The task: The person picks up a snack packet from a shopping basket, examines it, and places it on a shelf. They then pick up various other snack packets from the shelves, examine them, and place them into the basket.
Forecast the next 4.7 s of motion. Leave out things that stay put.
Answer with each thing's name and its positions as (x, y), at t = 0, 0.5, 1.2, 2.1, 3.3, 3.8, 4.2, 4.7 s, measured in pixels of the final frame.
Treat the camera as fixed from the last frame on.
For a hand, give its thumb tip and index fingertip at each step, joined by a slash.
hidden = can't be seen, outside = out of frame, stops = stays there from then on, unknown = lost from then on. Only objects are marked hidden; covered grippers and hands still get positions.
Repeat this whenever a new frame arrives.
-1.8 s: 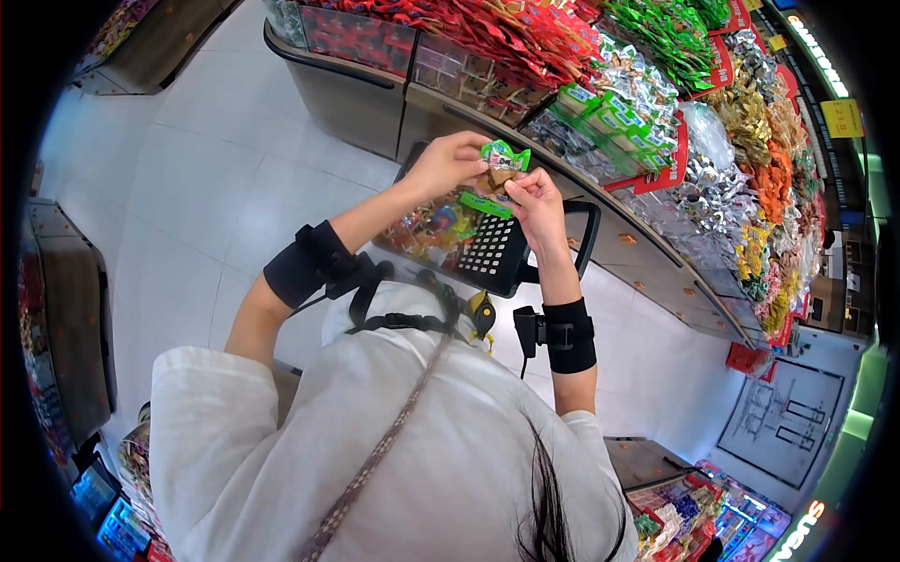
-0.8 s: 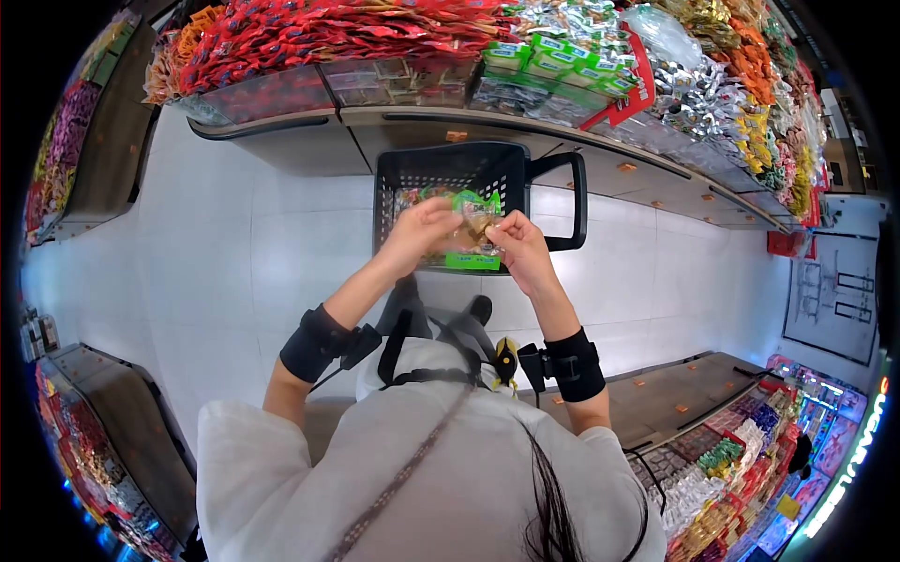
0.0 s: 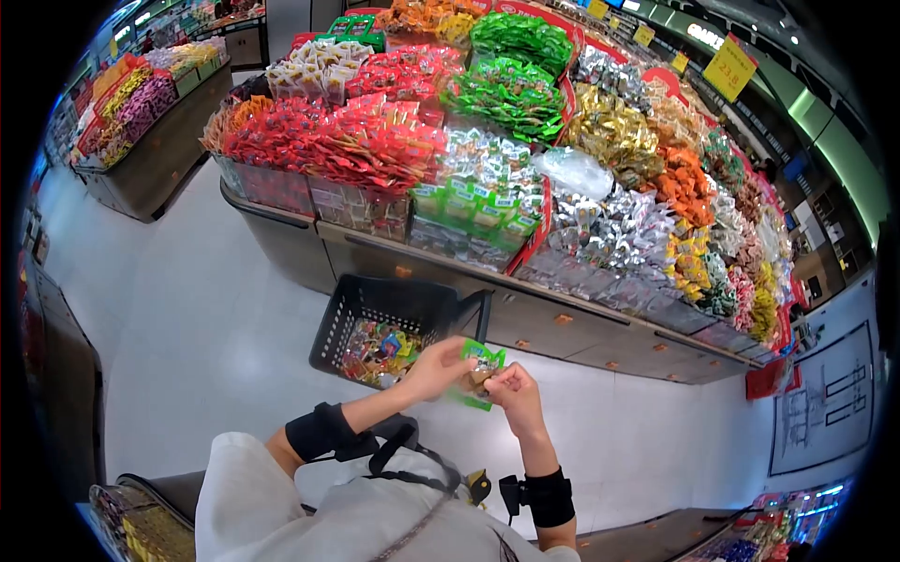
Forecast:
green and clear snack packet: (480, 374) (510, 302) (572, 256) (646, 210) (555, 65) (534, 73) (528, 81) hidden
left hand: (475, 364)/(479, 352) (504, 298)/(507, 286) (567, 254)/(564, 243) (637, 212)/(637, 195) (526, 85)/(528, 80) stops
right hand: (488, 384)/(499, 383) (525, 296)/(522, 289) (580, 253)/(577, 245) (652, 213)/(648, 204) (559, 62)/(562, 59) (541, 75)/(545, 68) (540, 84)/(535, 79) (525, 78)/(521, 76)

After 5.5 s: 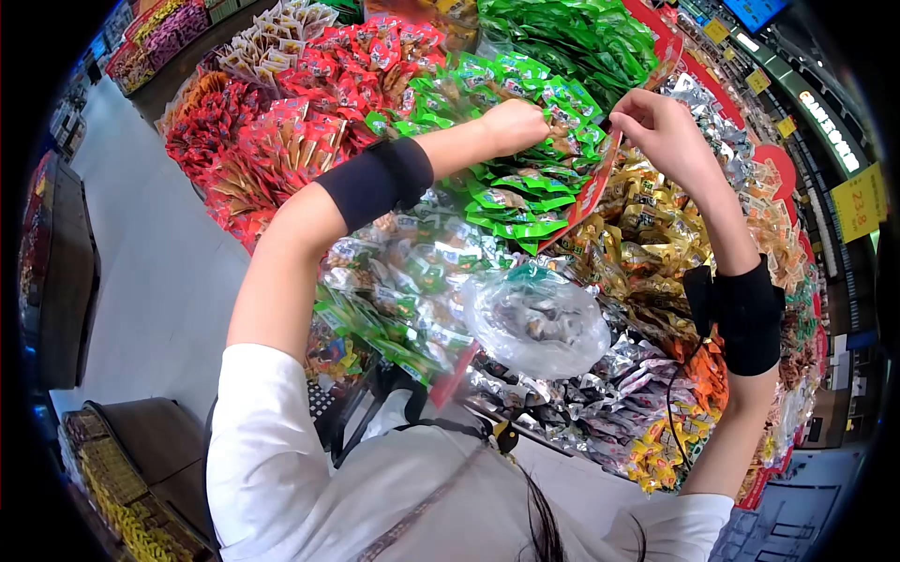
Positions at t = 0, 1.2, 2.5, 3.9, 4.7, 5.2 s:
left hand: (523, 135)/(526, 132) (486, 98)/(500, 92) (419, 261)/(410, 233) (252, 453)/(238, 432) (212, 483)/(201, 467) (202, 480)/(194, 465)
right hand: (617, 117)/(622, 117) (611, 280)/(610, 269) (630, 437)/(628, 420) (373, 482)/(365, 473) (328, 536)/(321, 523) (314, 529)/(309, 521)

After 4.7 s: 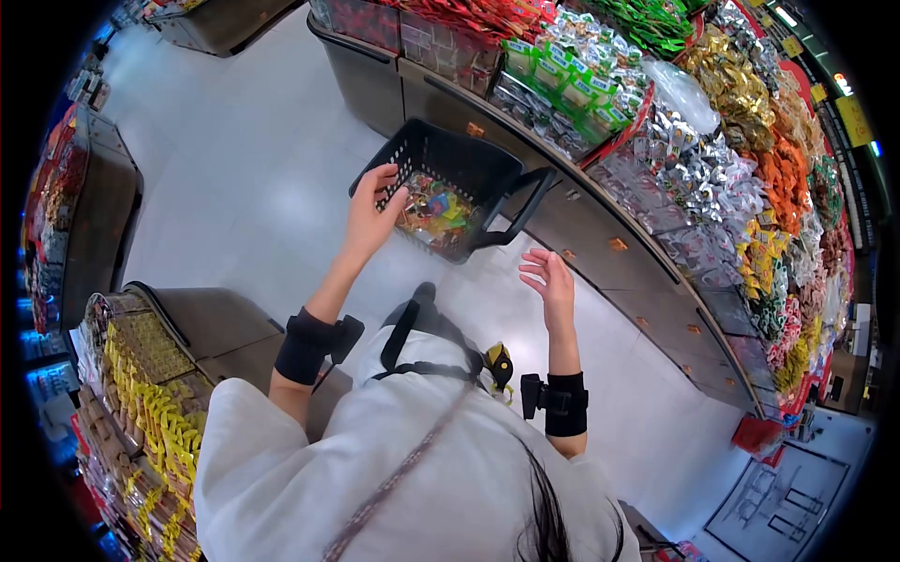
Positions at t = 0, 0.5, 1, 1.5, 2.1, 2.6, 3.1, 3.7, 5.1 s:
left hand: (402, 193)/(394, 170) (370, 209)/(363, 191) (360, 162)/(361, 152) (356, 151)/(361, 142) (372, 155)/(374, 144) (372, 166)/(374, 158) (371, 158)/(373, 151) (374, 146)/(377, 140) (377, 140)/(381, 134)
right hand: (554, 255)/(534, 252) (518, 271)/(503, 271) (429, 202)/(422, 205) (396, 190)/(390, 193) (410, 201)/(403, 204) (405, 189)/(401, 193) (427, 188)/(425, 190) stops

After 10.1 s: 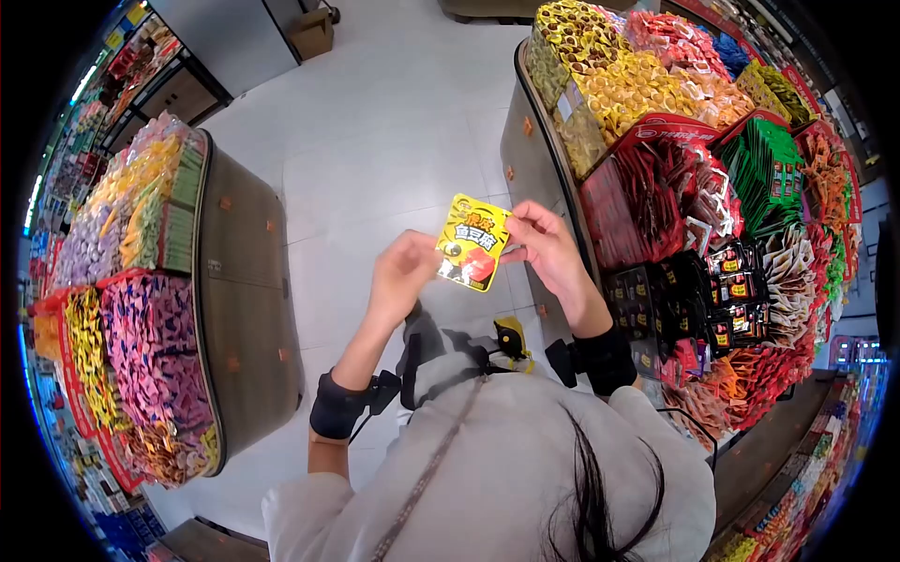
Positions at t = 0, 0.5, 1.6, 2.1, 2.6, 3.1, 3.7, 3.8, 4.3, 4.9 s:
yellow fish tofu snack packet: (472, 243) (427, 85) (565, 16) (594, 10) (621, 8) (734, 14) (801, 88) (801, 87) (785, 82) (791, 89)
left hand: (437, 255)/(439, 250) (406, 88)/(407, 85) (552, 9)/(553, 9) (587, 3)/(589, 6) outside (716, 4)/(719, 8) (781, 81)/(785, 81) stops
right hand: (511, 220)/(508, 225) (456, 76)/(458, 79) (578, 22)/(583, 25) (602, 15)/(606, 17) (623, 9)/(627, 11) (738, 14)/(740, 16) (805, 91)/(807, 96) (804, 89)/(806, 94) (787, 82)/(789, 87) (795, 86)/(800, 92)

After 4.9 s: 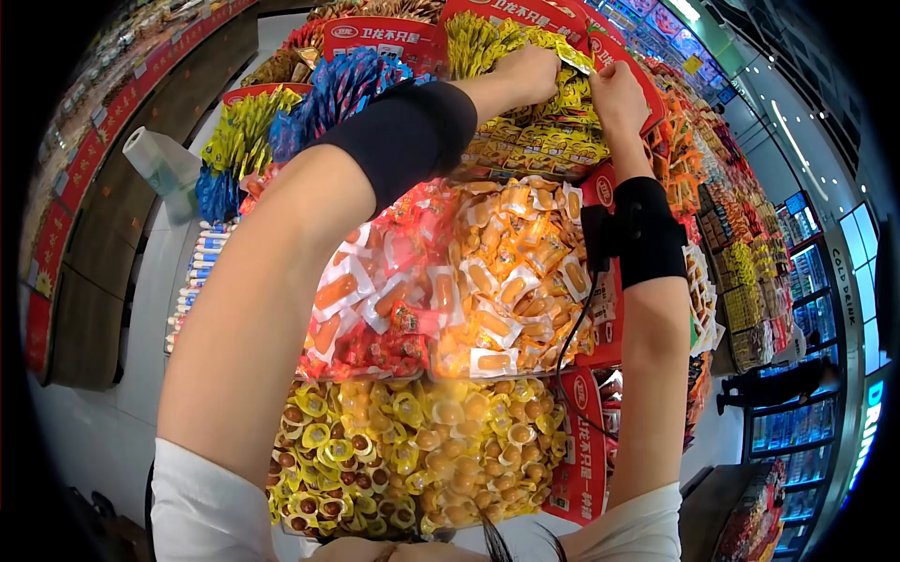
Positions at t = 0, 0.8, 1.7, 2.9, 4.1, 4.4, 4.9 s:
yellow fish tofu snack packet: (578, 84) (608, 38) (535, 363) (467, 360) (435, 357) (545, 223) (623, 120)
left hand: (546, 86)/(548, 76) (568, 84)/(550, 67) (476, 333)/(478, 323) (440, 340)/(447, 300) (423, 336)/(433, 306) (404, 280)/(417, 226) (425, 285)/(436, 248)
right hand: (590, 76)/(603, 76) (627, 52)/(630, 59) (612, 409)/(583, 397) (520, 370)/(515, 354) (490, 346)/(496, 337) (605, 236)/(602, 235) (652, 121)/(652, 129)

